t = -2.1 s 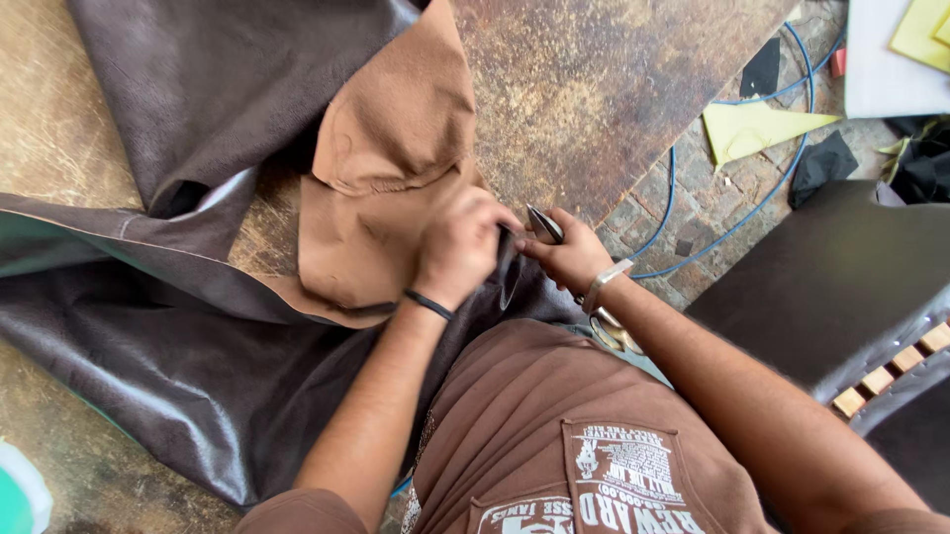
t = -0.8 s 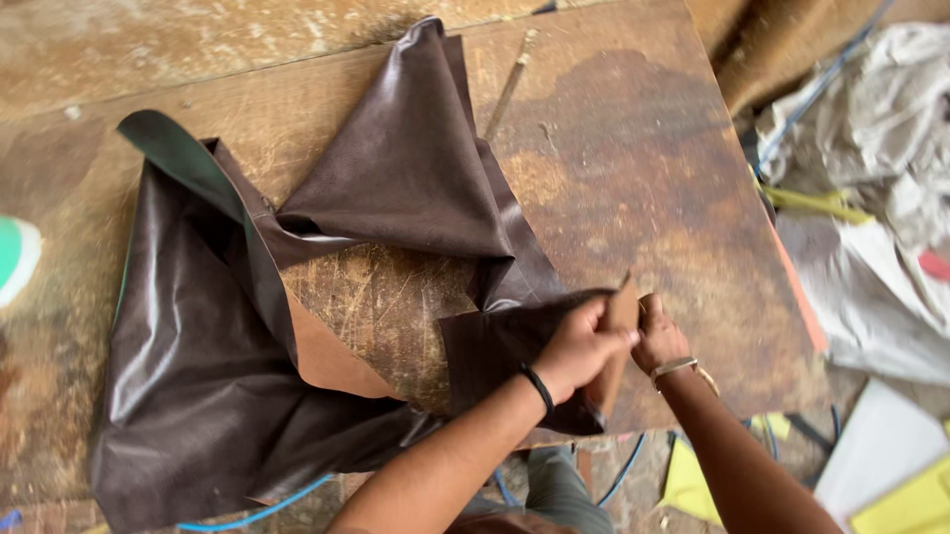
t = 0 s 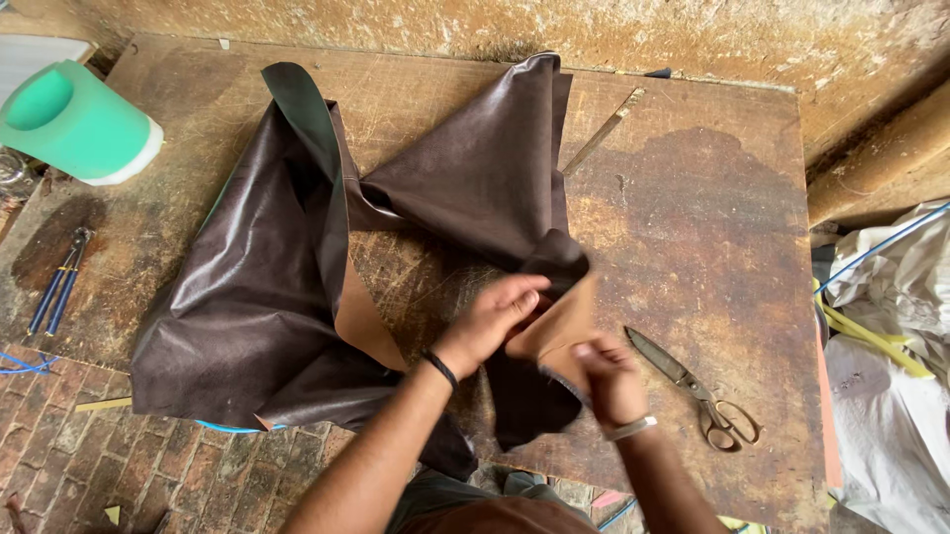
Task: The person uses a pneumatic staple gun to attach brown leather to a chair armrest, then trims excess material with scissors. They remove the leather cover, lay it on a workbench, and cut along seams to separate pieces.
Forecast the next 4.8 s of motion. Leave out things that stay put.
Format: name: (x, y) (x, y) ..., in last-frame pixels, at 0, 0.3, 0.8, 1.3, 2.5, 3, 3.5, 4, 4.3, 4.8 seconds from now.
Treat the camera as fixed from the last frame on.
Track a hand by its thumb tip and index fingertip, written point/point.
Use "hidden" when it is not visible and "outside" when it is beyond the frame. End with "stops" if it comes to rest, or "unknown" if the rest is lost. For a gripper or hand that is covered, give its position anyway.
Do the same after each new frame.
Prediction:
brown leather cover: (356, 237) (394, 220) (399, 258) (397, 259) (402, 219) (425, 250) (437, 303) (426, 303) (425, 323) (392, 232)
left hand: (532, 300)/(539, 292) (387, 214)/(332, 179) (314, 394)/(319, 376) (350, 255)/(340, 229) (313, 408)/(336, 377) (355, 253)/(351, 223) (258, 392)/(260, 381) (380, 224)/(352, 183) (410, 214)/(382, 185) (286, 120)/(278, 123)
right hand: (585, 351)/(580, 342) (743, 360)/(735, 347) (519, 323)/(513, 318) (519, 220)/(520, 226) (566, 324)/(608, 283) (619, 392)/(606, 392) (613, 332)/(627, 321) (574, 335)/(583, 326) (557, 386)/(561, 379) (635, 301)/(657, 296)

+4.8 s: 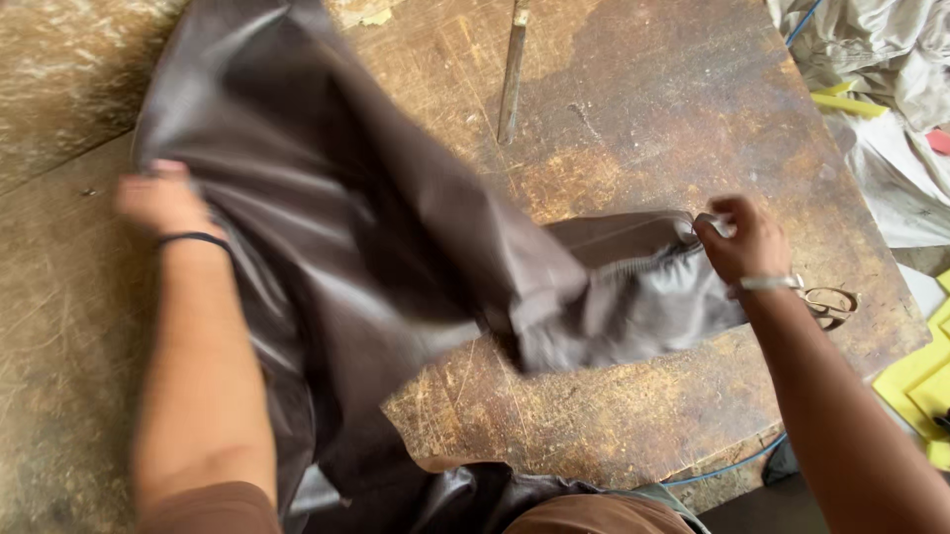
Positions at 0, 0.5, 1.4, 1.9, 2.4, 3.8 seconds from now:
brown leather cover: (371, 267) (389, 222) (420, 311) (502, 290) (494, 277) (580, 313)
left hand: (176, 171)/(168, 178) (324, 286)/(285, 259) (145, 274)/(175, 268) (36, 325)/(78, 295) (71, 323)/(101, 286) (141, 363)/(167, 339)
right hand: (685, 242)/(707, 224) (589, 236)/(622, 194) (582, 450)/(564, 426) (746, 231)/(797, 178) (743, 320)/(743, 284) outside

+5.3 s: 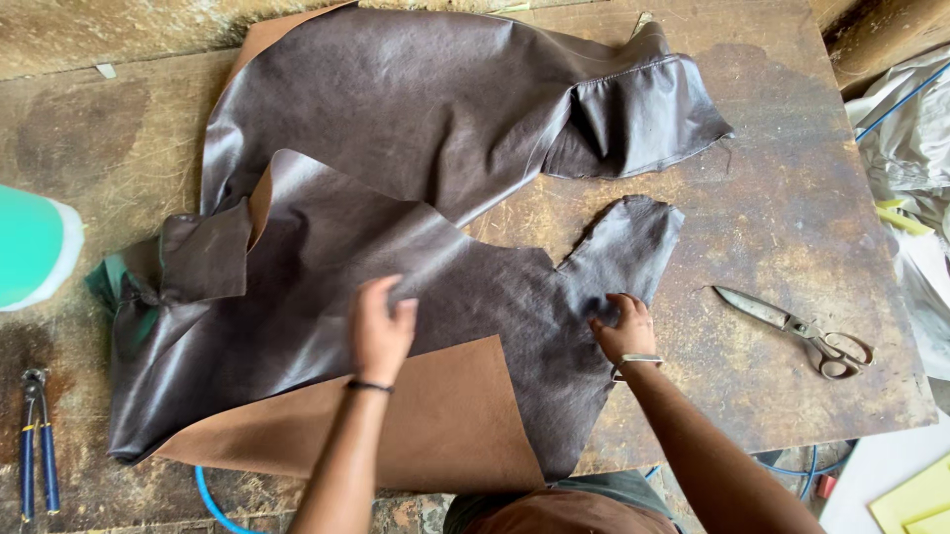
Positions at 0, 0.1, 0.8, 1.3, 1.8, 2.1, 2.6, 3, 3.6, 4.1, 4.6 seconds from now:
brown leather cover: (401, 252) (384, 248) (387, 240) (360, 231) (393, 213) (399, 202) (394, 212) (392, 217) (379, 221) (382, 215) (398, 206)
left hand: (401, 304)/(382, 284) (458, 274)/(449, 255) (355, 180)/(351, 160) (525, 234)/(509, 220) (507, 151)/(507, 156) (507, 192)/(509, 191) (502, 222)/(493, 216) (527, 255)/(519, 254) (535, 260)/(514, 239) (517, 264)/(504, 267) (511, 268)/(493, 257)
right hand: (595, 322)/(613, 295) (589, 319)/(601, 292) (567, 189)/(584, 164) (559, 173)/(568, 152) (569, 185)/(574, 165) (583, 150)/(587, 137) (604, 126)/(607, 124) (616, 137)/(619, 124) (594, 189)/(606, 158) (602, 170)/(625, 150) (627, 181)/(644, 171)

